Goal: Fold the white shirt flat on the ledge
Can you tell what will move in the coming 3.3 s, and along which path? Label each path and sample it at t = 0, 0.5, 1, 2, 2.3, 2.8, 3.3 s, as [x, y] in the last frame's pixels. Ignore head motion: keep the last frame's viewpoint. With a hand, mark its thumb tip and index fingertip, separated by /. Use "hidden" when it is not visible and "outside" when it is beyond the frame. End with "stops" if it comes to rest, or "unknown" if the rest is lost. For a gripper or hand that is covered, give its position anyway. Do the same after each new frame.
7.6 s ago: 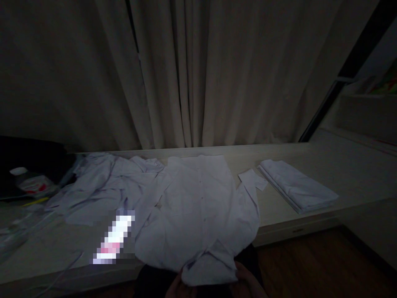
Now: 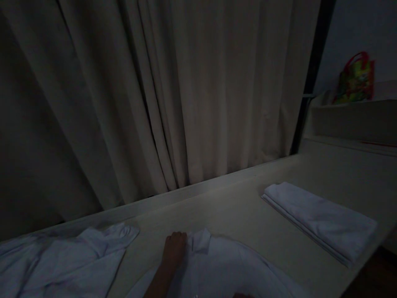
white button-up shirt: [214, 277] [213, 284] [204, 283] [196, 288] [194, 285] [193, 290] outside
left hand: [181, 242]/[185, 235] [180, 270]/[185, 260] [186, 273]/[184, 261] [170, 250]/[171, 248] [175, 241]/[170, 250] [162, 253]/[167, 249] [160, 261]/[165, 256]

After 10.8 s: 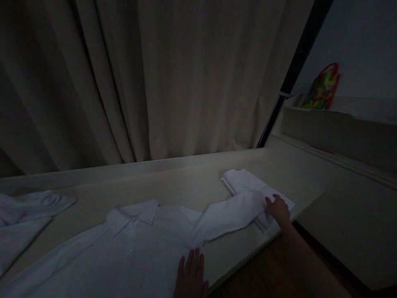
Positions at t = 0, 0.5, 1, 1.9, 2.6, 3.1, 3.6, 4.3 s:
white button-up shirt: [127, 273] [122, 291] [131, 281] [127, 276] outside outside outside outside
left hand: [199, 279]/[204, 257] [204, 282]/[204, 258] [208, 272]/[208, 249] [207, 255]/[208, 236] unknown
right hand: [267, 198]/[272, 197] [268, 205]/[271, 207] [260, 147]/[263, 144] [212, 120]/[217, 115] [189, 268]/[190, 266] outside outside outside

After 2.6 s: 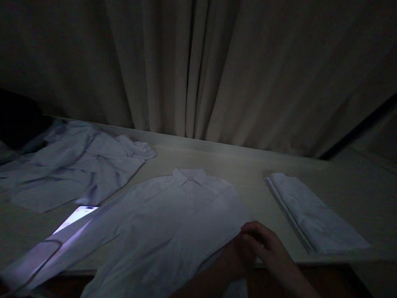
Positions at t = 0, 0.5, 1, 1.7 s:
white button-up shirt: [183, 232] [178, 255] [176, 256] [168, 280]
right hand: [247, 233]/[244, 232] outside outside/[178, 296] outside

